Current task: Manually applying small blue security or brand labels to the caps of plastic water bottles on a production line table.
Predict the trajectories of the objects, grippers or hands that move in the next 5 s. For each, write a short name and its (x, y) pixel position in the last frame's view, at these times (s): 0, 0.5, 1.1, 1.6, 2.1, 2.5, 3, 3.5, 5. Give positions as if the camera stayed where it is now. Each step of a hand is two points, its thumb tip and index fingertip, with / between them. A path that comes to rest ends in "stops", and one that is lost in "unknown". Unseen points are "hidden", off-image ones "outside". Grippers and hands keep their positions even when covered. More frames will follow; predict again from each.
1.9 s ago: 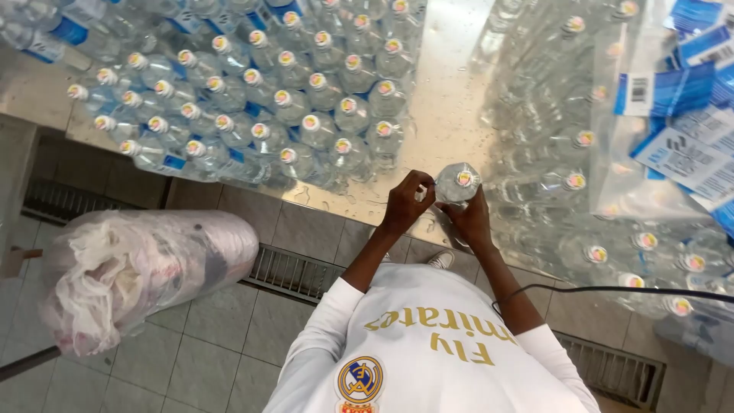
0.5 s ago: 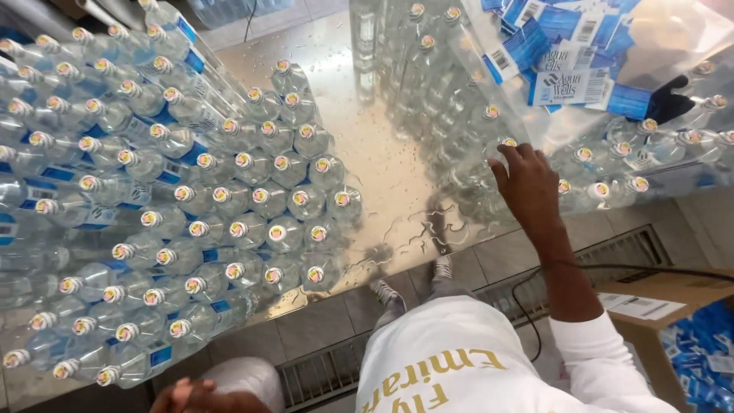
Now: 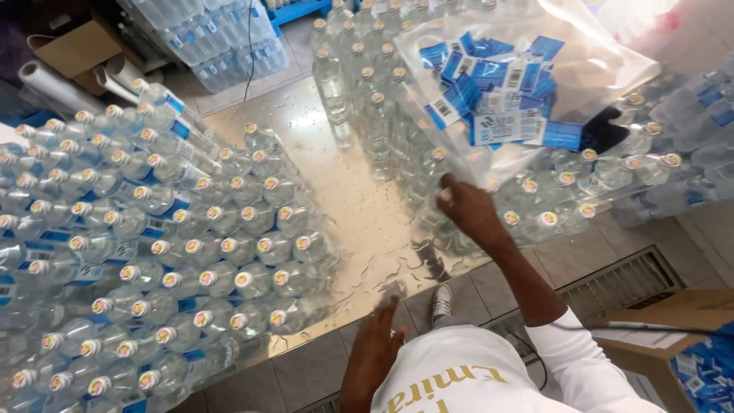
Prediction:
clear water bottle: (437, 206) (412, 230) (418, 230) stops
blue and white label sleeve: (506, 127) (506, 127) (495, 138) (496, 137) (481, 147) (411, 224) (414, 254) (419, 258) (428, 222)
left hand: (404, 330)/(394, 296) (433, 248)/(385, 239) (402, 248)/(376, 238) (407, 247)/(384, 229) (402, 245)/(385, 224) (412, 220)/(405, 219) (396, 228)/(420, 248) (383, 244)/(401, 238) (427, 210)/(414, 223)
right hand: (434, 198)/(440, 190) (428, 234)/(413, 211) (510, 142)/(519, 113) (505, 154)/(513, 133) (498, 160)/(497, 151) (418, 207)/(422, 205) (409, 238)/(428, 242) (427, 251)/(427, 241) (443, 239)/(448, 230)

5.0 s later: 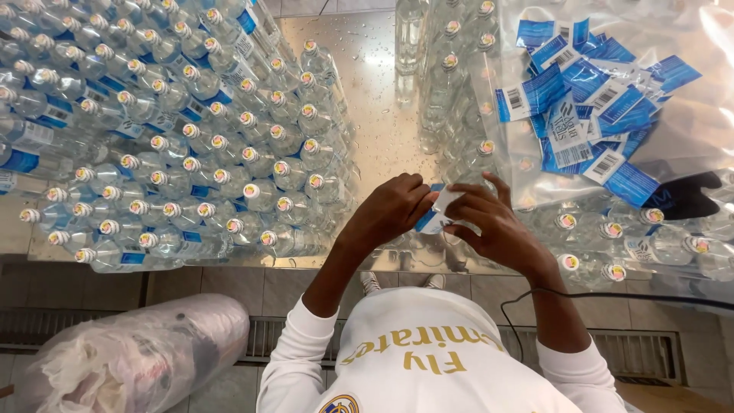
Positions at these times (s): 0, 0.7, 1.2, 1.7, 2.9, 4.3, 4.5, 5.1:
clear water bottle: (431, 220) (427, 212) (428, 211) (427, 212) (426, 210) (329, 220) stops
blue and white label sleeve: (436, 210) (427, 204) (428, 205) (426, 211) (425, 221) hidden hidden hidden
left hand: (438, 198)/(422, 205) (416, 207)/(425, 188) (410, 207)/(418, 188) (410, 215)/(417, 192) (406, 220)/(403, 202) (336, 248)/(333, 236) (340, 250)/(337, 238) (383, 248)/(395, 242)
right hand: (444, 233)/(452, 226) (426, 243)/(426, 221) (445, 223)/(443, 210) (443, 210)/(440, 191) (445, 214)/(441, 192) (342, 237)/(344, 205) (357, 245)/(354, 214) (486, 179)/(482, 141)

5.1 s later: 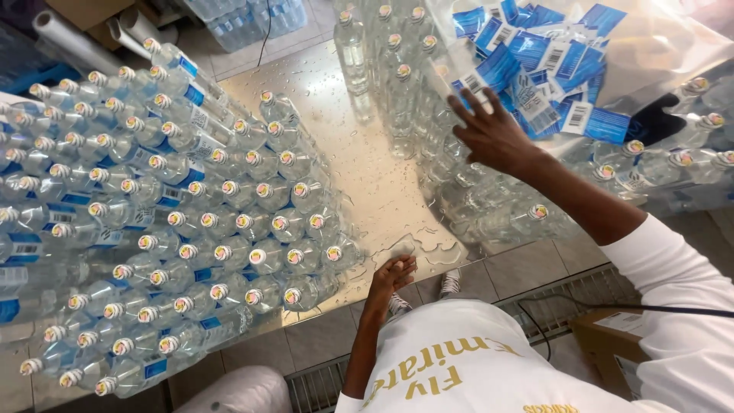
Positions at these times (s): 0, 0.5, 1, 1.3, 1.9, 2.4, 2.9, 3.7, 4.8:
clear water bottle: (454, 158) (450, 163) (448, 208) stops
blue and white label sleeve: (534, 107) (534, 107) (534, 107) (534, 102) (431, 230) (407, 248) (420, 243) (445, 247) (448, 210)
left hand: (401, 263)/(409, 253) (410, 263)/(414, 253) (454, 236)/(410, 209) (435, 233)/(400, 210) (397, 205)/(427, 201) (392, 205)/(411, 241) (374, 208)/(399, 237) (408, 239)/(431, 223) (446, 199)/(447, 190)
right hand: (474, 165)/(460, 132) (448, 176)/(455, 159) (472, 171)/(473, 144) (539, 102)/(547, 97) (434, 206)/(429, 200) (393, 285)/(402, 278) (432, 240)/(432, 221) (455, 223)/(453, 222) (465, 228)/(465, 222)

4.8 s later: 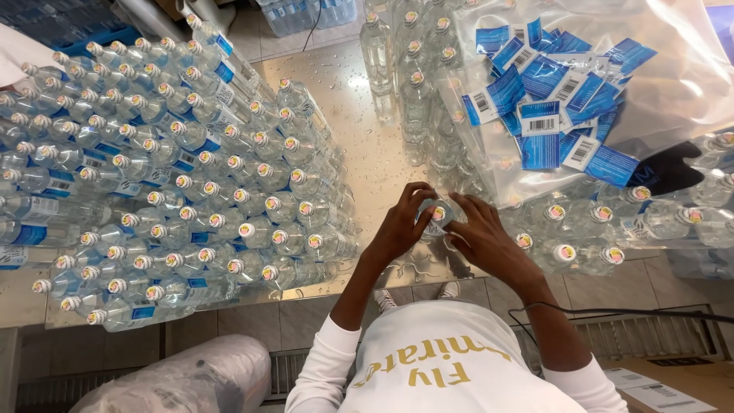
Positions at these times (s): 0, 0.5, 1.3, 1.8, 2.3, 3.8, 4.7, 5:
clear water bottle: (437, 218) (437, 219) (438, 221) (439, 220) (438, 220) (438, 222) (332, 136) (329, 136)
blue and white label sleeve: (436, 219) (435, 217) (437, 219) (438, 222) (438, 225) hidden (341, 154) (339, 156)
left hand: (433, 208)/(436, 200) (418, 214)/(431, 191) (423, 201)/(430, 194) (420, 208)/(432, 195) (418, 213)/(428, 199) (416, 220)/(415, 218) (359, 283)/(359, 266) (366, 285)/(371, 275)
right hand: (449, 240)/(449, 234) (441, 236)/(445, 229) (450, 218)/(450, 203) (456, 219)/(449, 204) (452, 226)/(452, 204) (423, 249)/(451, 220) (346, 165)/(345, 123) (409, 85)/(412, 56)

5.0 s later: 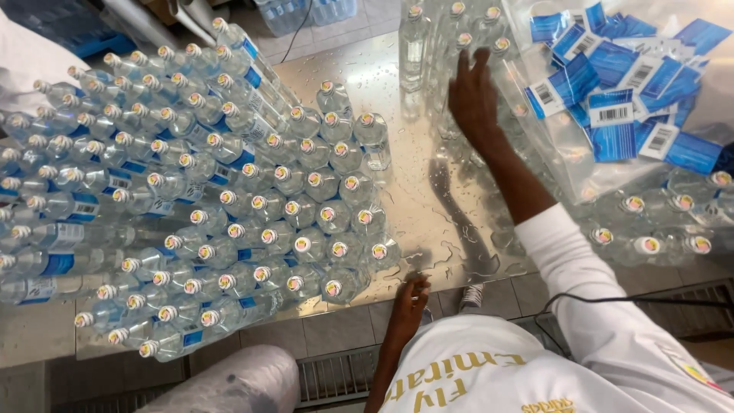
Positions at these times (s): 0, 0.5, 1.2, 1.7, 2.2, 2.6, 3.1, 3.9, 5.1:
clear water bottle: (461, 98) (456, 144) (490, 206) stops
blue and white label sleeve: (611, 125) (611, 125) (612, 121) (547, 189) (490, 250) (488, 243) (493, 229) (488, 232) (484, 208)
left hand: (426, 290)/(427, 279) (434, 292)/(439, 287) (466, 279)/(472, 274) (524, 234)/(495, 196) (473, 208)/(492, 237) (467, 203)/(480, 232) (488, 226)/(475, 206) (450, 229)/(482, 213) (452, 189)/(450, 187)
right hand: (460, 80)/(466, 49) (458, 133)/(467, 128) (632, 174)/(602, 139) (588, 176)/(585, 167) (479, 256)/(485, 249) (495, 223)/(494, 214) (504, 227)/(506, 209) (503, 228)/(502, 234) (515, 211)/(513, 212)

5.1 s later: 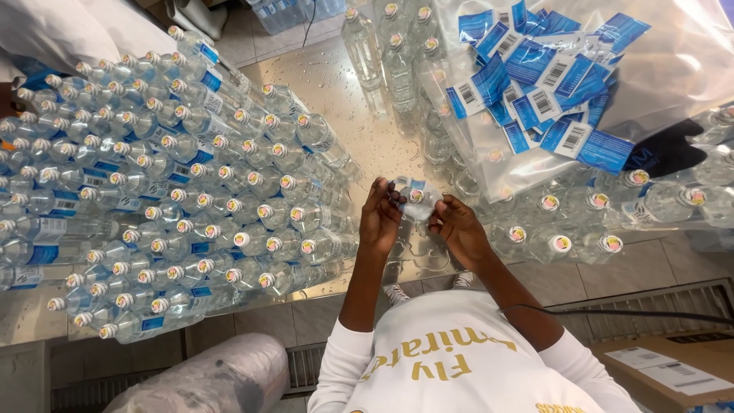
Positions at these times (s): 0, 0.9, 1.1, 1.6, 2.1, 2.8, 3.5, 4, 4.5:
clear water bottle: (417, 202) (417, 202) (417, 202) (414, 200) (416, 200) (416, 201) (415, 201) (417, 200) (398, 199)
left hand: (382, 182)/(382, 180) (400, 186)/(407, 180) (403, 179)/(412, 173) (401, 182)/(410, 171) (397, 183)/(407, 170) (391, 189)/(408, 179) (390, 199)/(396, 184) (398, 209)/(397, 207) (376, 213)/(372, 209)
right hand: (440, 204)/(438, 205) (437, 210)/(434, 211) (442, 217)/(441, 206) (427, 191)/(426, 190) (428, 200)/(432, 181) (425, 212)/(433, 185) (424, 216)/(435, 184) (415, 221)/(442, 180) (391, 222)/(412, 193)

